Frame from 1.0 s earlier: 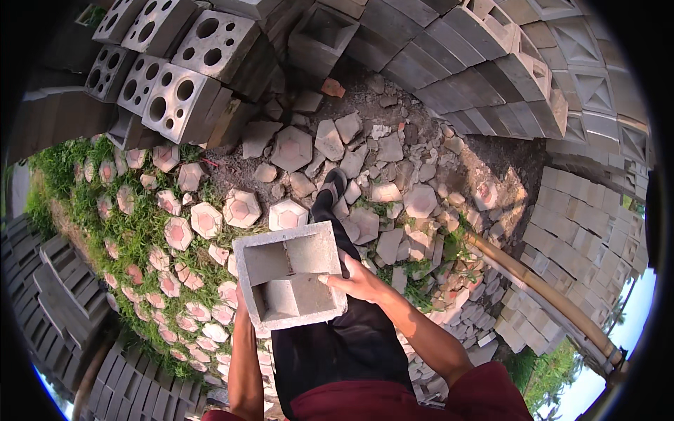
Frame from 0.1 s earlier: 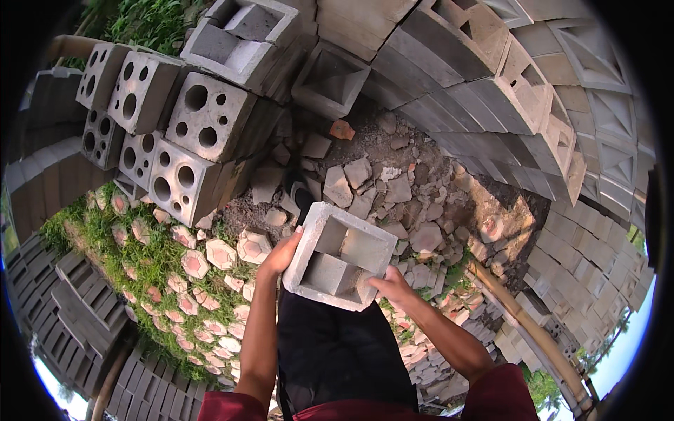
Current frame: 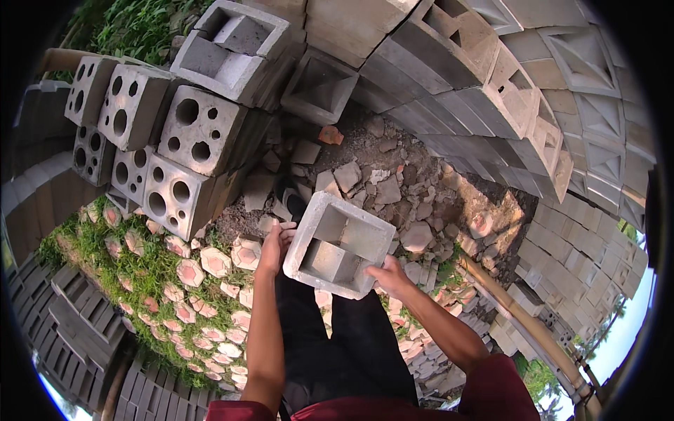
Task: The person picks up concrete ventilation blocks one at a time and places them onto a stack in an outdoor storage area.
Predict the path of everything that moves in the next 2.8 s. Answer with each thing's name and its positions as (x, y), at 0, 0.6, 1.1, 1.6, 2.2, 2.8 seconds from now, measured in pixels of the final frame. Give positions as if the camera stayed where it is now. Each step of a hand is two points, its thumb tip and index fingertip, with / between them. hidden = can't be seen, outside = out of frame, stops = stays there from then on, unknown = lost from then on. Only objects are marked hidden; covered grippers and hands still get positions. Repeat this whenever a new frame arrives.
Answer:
square gray concrete ventilation block with four compartments: (340, 245) (332, 108) (328, 80) stops
left hand: (275, 222)/(296, 225) (283, 121)/(299, 111) (272, 89)/(289, 85) (269, 89)/(284, 83) (316, 138)/(324, 146) (322, 229)/(321, 237)
right hand: (368, 270)/(365, 261) (357, 131)/(358, 128) (347, 97)/(347, 97) (342, 96)/(342, 95) (382, 188)/(382, 174) (341, 281)/(344, 273)

